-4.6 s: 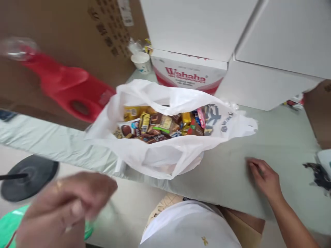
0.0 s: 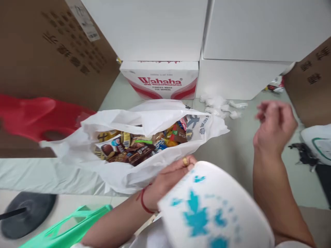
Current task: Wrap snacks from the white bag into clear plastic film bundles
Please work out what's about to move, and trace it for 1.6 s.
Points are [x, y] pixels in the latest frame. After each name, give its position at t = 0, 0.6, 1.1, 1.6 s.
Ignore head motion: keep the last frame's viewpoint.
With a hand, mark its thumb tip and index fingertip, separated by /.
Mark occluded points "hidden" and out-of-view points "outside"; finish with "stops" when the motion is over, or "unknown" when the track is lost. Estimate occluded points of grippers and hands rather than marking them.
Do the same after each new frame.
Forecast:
white paper cup with teal print: [215, 210] [286, 133] hidden hidden
left hand: [192, 164]/[188, 174] [210, 164]/[209, 173] [179, 197]/[179, 207] [33, 141]/[28, 148]
right hand: [236, 121]/[237, 118] [288, 139]/[292, 141] [276, 94]/[276, 97] [212, 162]/[210, 159]

